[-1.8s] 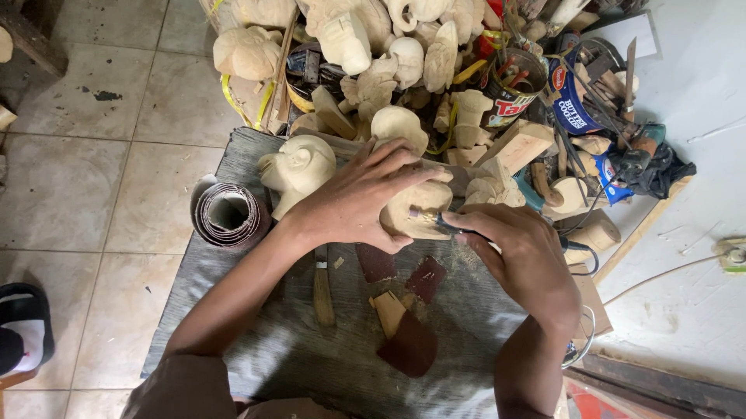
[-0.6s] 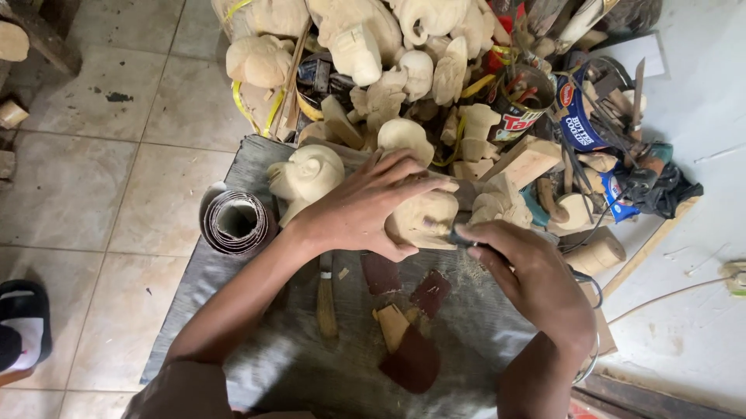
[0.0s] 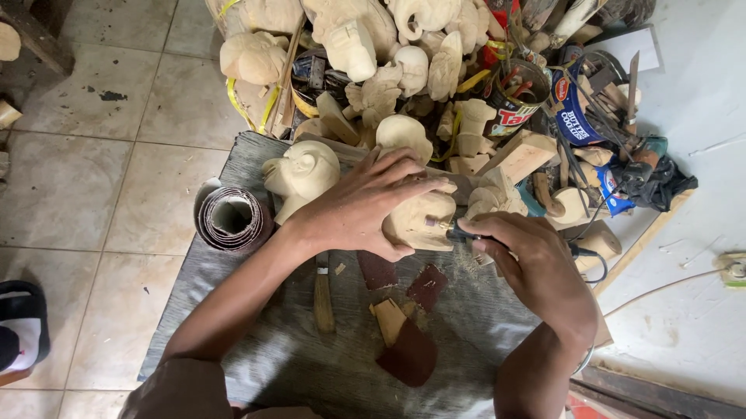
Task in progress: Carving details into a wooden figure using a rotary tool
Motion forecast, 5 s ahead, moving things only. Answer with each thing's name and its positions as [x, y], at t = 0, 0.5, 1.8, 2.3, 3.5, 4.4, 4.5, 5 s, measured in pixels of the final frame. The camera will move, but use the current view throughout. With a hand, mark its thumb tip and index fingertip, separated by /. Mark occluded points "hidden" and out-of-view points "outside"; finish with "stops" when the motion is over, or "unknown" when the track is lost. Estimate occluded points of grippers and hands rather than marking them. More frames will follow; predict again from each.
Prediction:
right hand: [473, 244]/[463, 226] [474, 249]/[466, 230] [460, 248]/[442, 227] [469, 249]/[449, 230] [468, 246]/[452, 227] [464, 253]/[446, 236] [464, 251]/[448, 234] [471, 250]/[455, 229]

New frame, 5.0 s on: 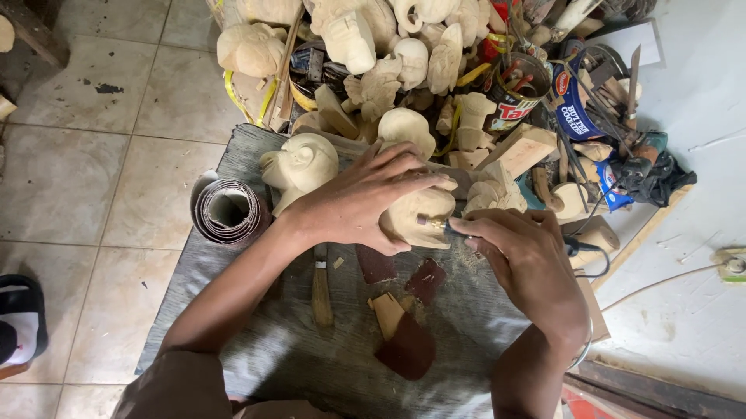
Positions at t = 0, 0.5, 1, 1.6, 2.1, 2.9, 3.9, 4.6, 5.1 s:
pale carved wooden bust: [410, 193] [409, 192] [409, 192] [411, 194] [413, 194] [411, 190] [410, 190] [414, 186] [405, 175]
black rotary tool: [487, 234] [492, 238] [497, 230] [495, 227] [497, 230] [487, 237] [499, 206] [489, 206] [475, 201]
left hand: [407, 257]/[449, 183] [403, 254]/[448, 182] [402, 255]/[446, 179] [403, 259]/[449, 181] [405, 260]/[451, 179] [406, 250]/[449, 181] [408, 254]/[449, 176] [397, 141]/[385, 110] [428, 152]/[406, 126]
right hand: [470, 243]/[454, 222] [476, 249]/[461, 227] [480, 236]/[469, 215] [472, 232]/[463, 210] [473, 234]/[465, 210] [465, 246]/[455, 225] [476, 209]/[485, 177] [454, 212]/[476, 170] [437, 199]/[465, 151]

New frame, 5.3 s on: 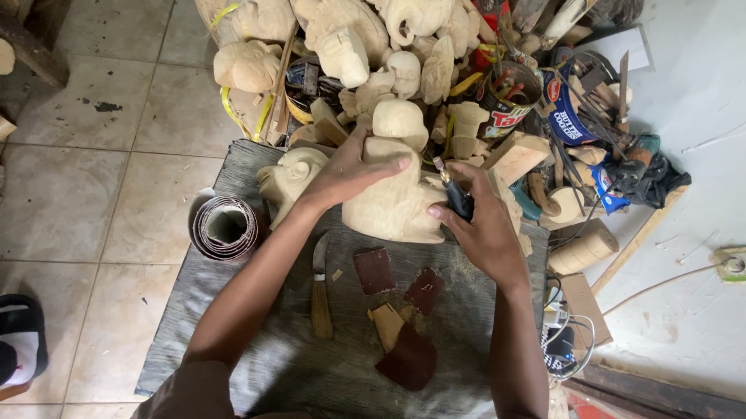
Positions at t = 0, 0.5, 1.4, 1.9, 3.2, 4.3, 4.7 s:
pale carved wooden bust: [394, 184] [401, 179] [403, 178] [401, 178] [405, 179] [406, 181] [409, 184]
black rotary tool: [465, 205] [464, 203] [480, 219] [472, 219] [479, 226] [482, 220] [485, 217]
left hand: [421, 165]/[401, 140] [400, 254]/[416, 131] [392, 249]/[422, 149] [391, 245]/[420, 149] [387, 244]/[422, 153] [392, 250]/[427, 155] [390, 251]/[430, 161]
right hand: [434, 202]/[454, 158] [430, 206]/[446, 168] [462, 229]/[460, 185] [452, 228]/[446, 201] [461, 237]/[451, 212] [464, 230]/[456, 208] [466, 225]/[456, 202]

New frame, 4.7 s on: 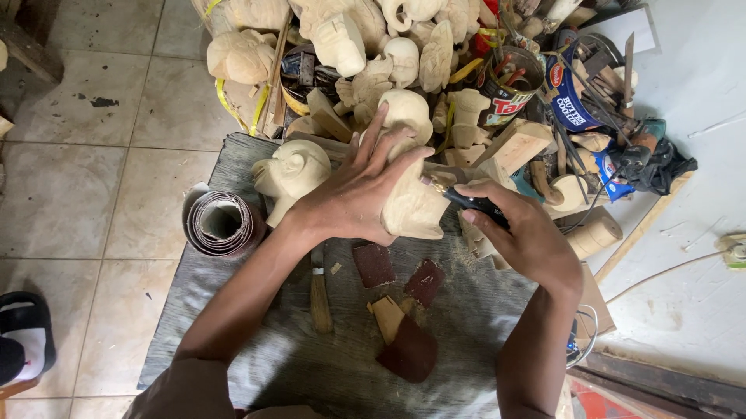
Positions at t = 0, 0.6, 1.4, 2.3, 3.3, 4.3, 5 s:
black rotary tool: [485, 208] [480, 213] [475, 228] [471, 234] [482, 216] [491, 208] [488, 207]
right hand: [466, 217]/[455, 193] [459, 223]/[449, 201] [453, 239]/[438, 217] [449, 246]/[434, 223] [465, 227]/[451, 204] [476, 218]/[466, 200] [472, 219]/[460, 197]

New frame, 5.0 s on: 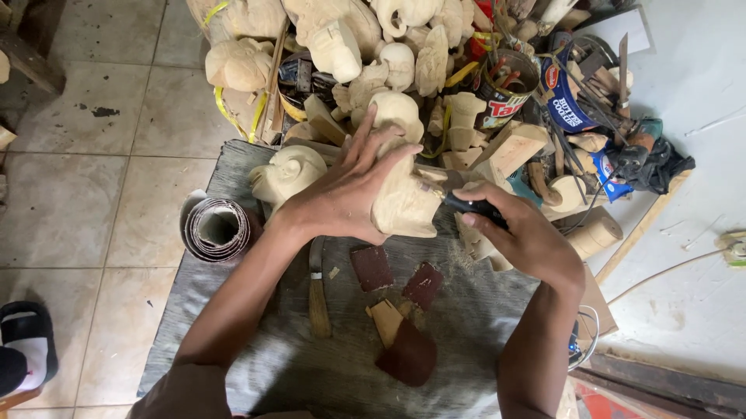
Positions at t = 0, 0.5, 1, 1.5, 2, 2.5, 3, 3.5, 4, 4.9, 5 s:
black rotary tool: [481, 208] [481, 206] [477, 208] [480, 208] [484, 210] [485, 215] [484, 215] [480, 223] [478, 226] [481, 189] [480, 185]
right hand: [466, 220]/[454, 199] [465, 216]/[454, 196] [457, 216]/[451, 197] [461, 217]/[454, 196] [467, 221]/[456, 201] [468, 225]/[457, 205] [465, 225]/[453, 203] [461, 237]/[444, 210] [456, 238]/[441, 217] [460, 196]/[449, 171] [463, 192]/[449, 168]

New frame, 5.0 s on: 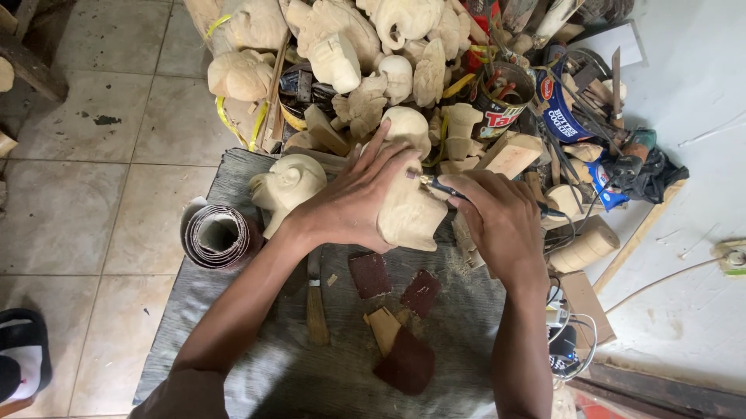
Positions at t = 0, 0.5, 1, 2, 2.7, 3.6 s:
black rotary tool: [476, 193] [480, 192] [485, 189] [492, 216] [452, 222] [442, 244]
right hand: [459, 200]/[445, 177] [464, 197]/[451, 178] [459, 193]/[453, 175] [494, 216]/[499, 178] [447, 260]/[461, 188] [435, 266]/[442, 205]

